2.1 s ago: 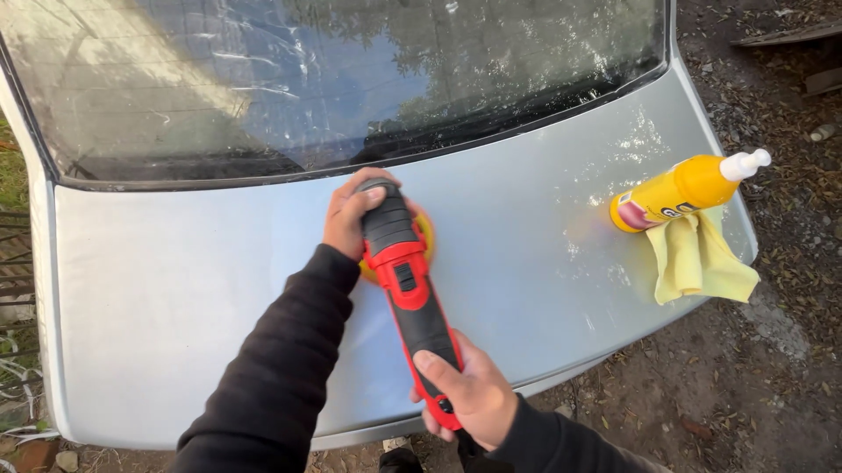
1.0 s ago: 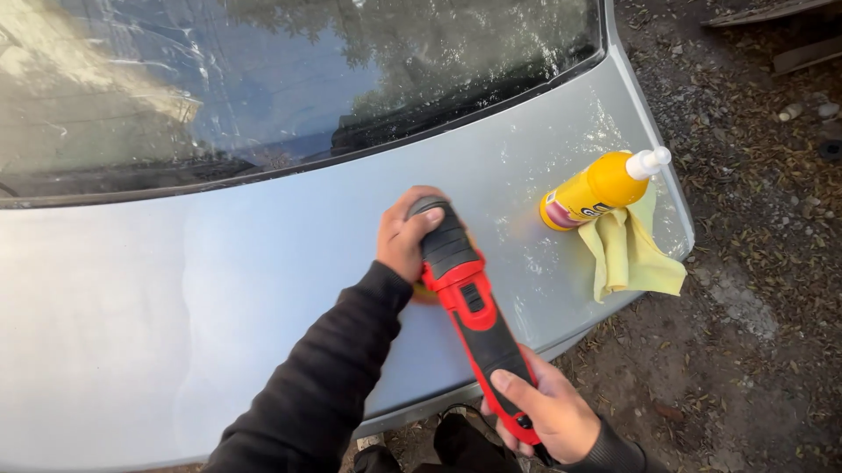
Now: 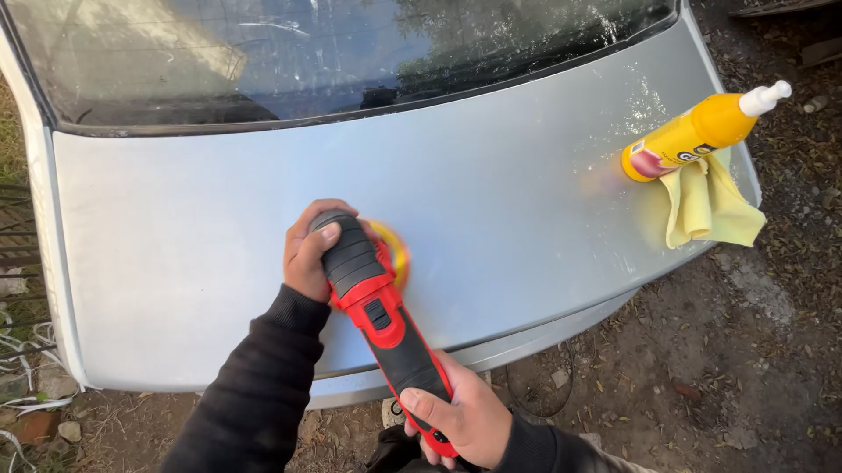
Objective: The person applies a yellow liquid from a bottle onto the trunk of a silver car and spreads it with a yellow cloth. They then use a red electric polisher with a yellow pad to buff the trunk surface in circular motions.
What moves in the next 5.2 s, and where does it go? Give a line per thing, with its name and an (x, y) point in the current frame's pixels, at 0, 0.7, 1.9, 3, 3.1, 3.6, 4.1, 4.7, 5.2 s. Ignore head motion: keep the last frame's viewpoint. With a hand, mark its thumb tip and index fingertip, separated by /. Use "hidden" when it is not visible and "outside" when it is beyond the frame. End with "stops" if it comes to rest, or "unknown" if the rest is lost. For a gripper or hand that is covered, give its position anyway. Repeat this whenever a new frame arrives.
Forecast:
red and black electric polisher: (383, 323) (539, 309) (374, 373) (626, 349) (610, 355) (470, 391) (374, 365) (422, 256) (395, 205)
left hand: (332, 234)/(352, 216) (495, 218)/(502, 205) (323, 286)/(344, 262) (599, 244)/(598, 233) (581, 253)/(582, 243) (426, 291)/(437, 278) (318, 276)/(337, 255) (368, 177)/(384, 167) (333, 129)/(350, 118)
right hand: (411, 392)/(400, 371) (569, 378)/(542, 349) (417, 446)/(402, 415) (648, 417)/(614, 396) (635, 427)/(600, 401) (499, 467)/(474, 425) (412, 445)/(400, 414) (480, 375)/(454, 297) (470, 293)/(427, 248)

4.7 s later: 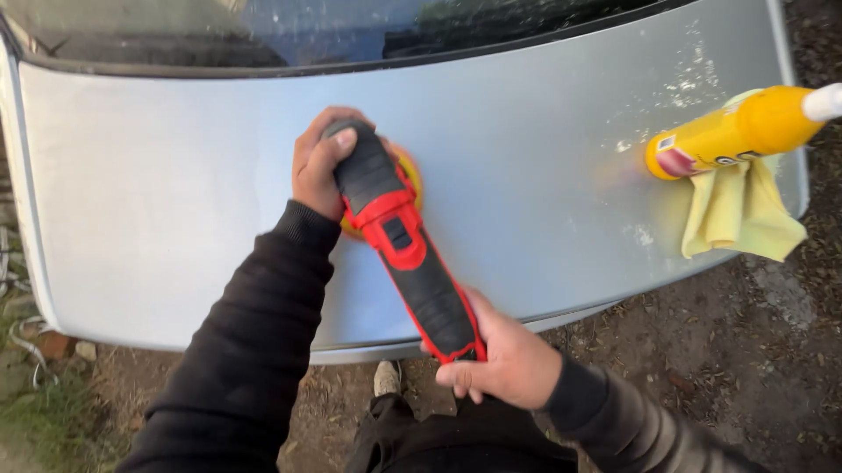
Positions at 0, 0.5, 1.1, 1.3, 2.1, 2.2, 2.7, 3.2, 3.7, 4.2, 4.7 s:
red and black electric polisher: (400, 239) (374, 178) (427, 149) (480, 141) (564, 155) (542, 161) (421, 195) (349, 247) (472, 234) (596, 255) (507, 283)
left hand: (345, 142)/(368, 130) (309, 79)/(332, 66) (376, 34)/(397, 28) (440, 20)/(456, 14) (574, 23)/(584, 27) (552, 28)/(563, 33) (398, 66)/(421, 65) (289, 134)/(320, 124) (432, 118)/(450, 109) (599, 133)/(607, 131) (514, 161)/(527, 161)
right hand: (446, 379)/(433, 285) (442, 294)/(407, 230) (490, 235)/(452, 213) (553, 216)/(497, 196) (593, 235)/(549, 233) (568, 242)/(528, 235) (456, 278)/(425, 256) (406, 319)/(379, 300) (520, 312)/(487, 291) (612, 339)/(579, 305) (526, 367)/(497, 325)

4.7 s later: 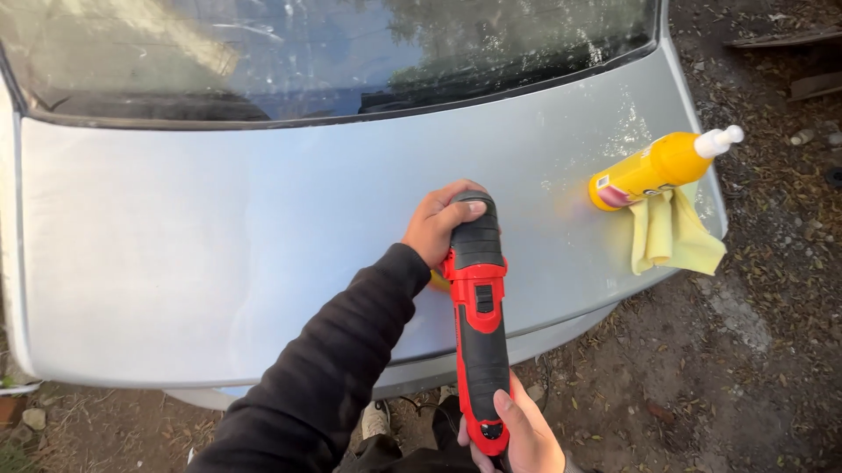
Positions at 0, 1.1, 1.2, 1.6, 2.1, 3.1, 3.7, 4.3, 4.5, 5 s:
red and black electric polisher: (480, 313) (455, 356) (485, 350) (595, 345) (583, 270) (529, 238) (562, 367) (489, 269) (473, 210) (449, 182)
left hand: (478, 207)/(490, 207) (407, 266)/(422, 251) (445, 257)/(458, 245) (577, 244)/(584, 236) (577, 167)/(582, 168) (503, 142)/(511, 144) (544, 266)/(546, 260) (477, 165)/(487, 166) (459, 109)/(472, 111) (427, 85)/(440, 88)
right hand: (503, 390)/(476, 356) (505, 435)/(478, 396) (534, 428)/(505, 389) (625, 428)/(590, 392) (608, 346)/(573, 325) (570, 305)/(535, 315) (598, 452)/(565, 426) (517, 342)/(486, 327) (500, 274)/(465, 279) (482, 236)/(455, 261)

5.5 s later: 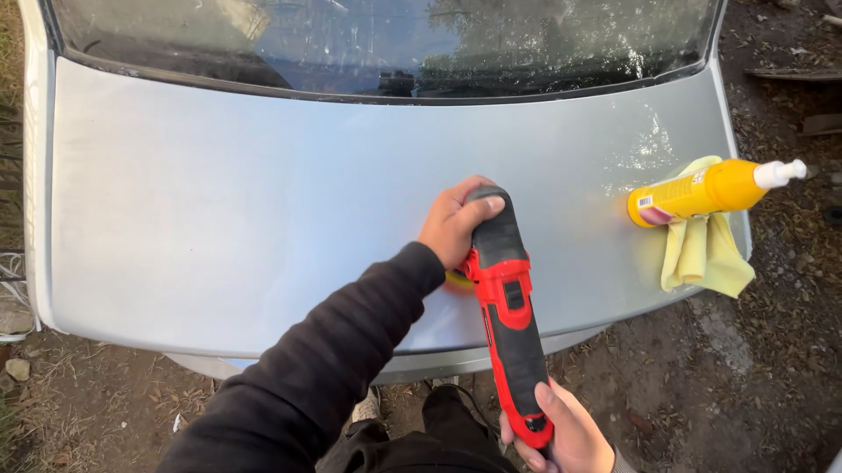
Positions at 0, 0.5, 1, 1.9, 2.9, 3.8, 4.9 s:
red and black electric polisher: (509, 309) (513, 379) (463, 309) (429, 221) (458, 355) (373, 171) (423, 359)
left hand: (494, 202)/(501, 201) (495, 280)/(500, 278) (455, 198)/(466, 199) (415, 114)/(426, 119) (432, 255)/(442, 252) (354, 60)/(373, 74) (387, 259)/(403, 252)
right hand: (547, 382)/(505, 382) (551, 458)/(524, 428) (489, 383)/(460, 365) (460, 289)/(425, 308) (494, 427)/(465, 408) (402, 236)/(374, 266) (469, 437)/(437, 412)

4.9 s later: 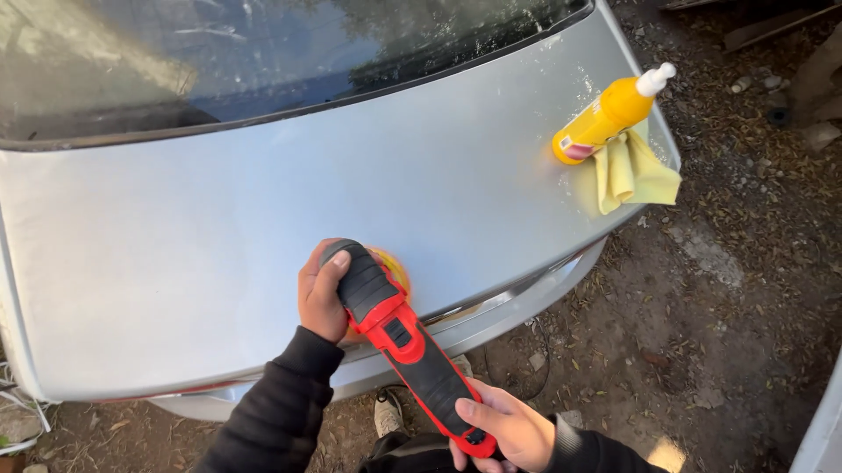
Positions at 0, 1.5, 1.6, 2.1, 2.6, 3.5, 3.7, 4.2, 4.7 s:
red and black electric polisher: (403, 342) (328, 285) (326, 275) (458, 227) (471, 177) (329, 162) (399, 152) (502, 151) (566, 239)
left hand: (343, 255)/(359, 247) (266, 200)/(289, 195) (265, 192)/(290, 188) (421, 130)/(433, 134) (432, 81)/(440, 93) (271, 78)/(297, 87) (350, 71)/(368, 79) (466, 68)/(474, 78) (563, 136)/(554, 134)
right hand: (463, 401)/(433, 391) (386, 335)/(361, 343) (384, 329)/(360, 340) (502, 291)/(468, 290) (518, 228)/(478, 243) (379, 222)/(361, 226) (437, 228)/(427, 205) (548, 227)/(536, 189) (606, 259)/(549, 255)

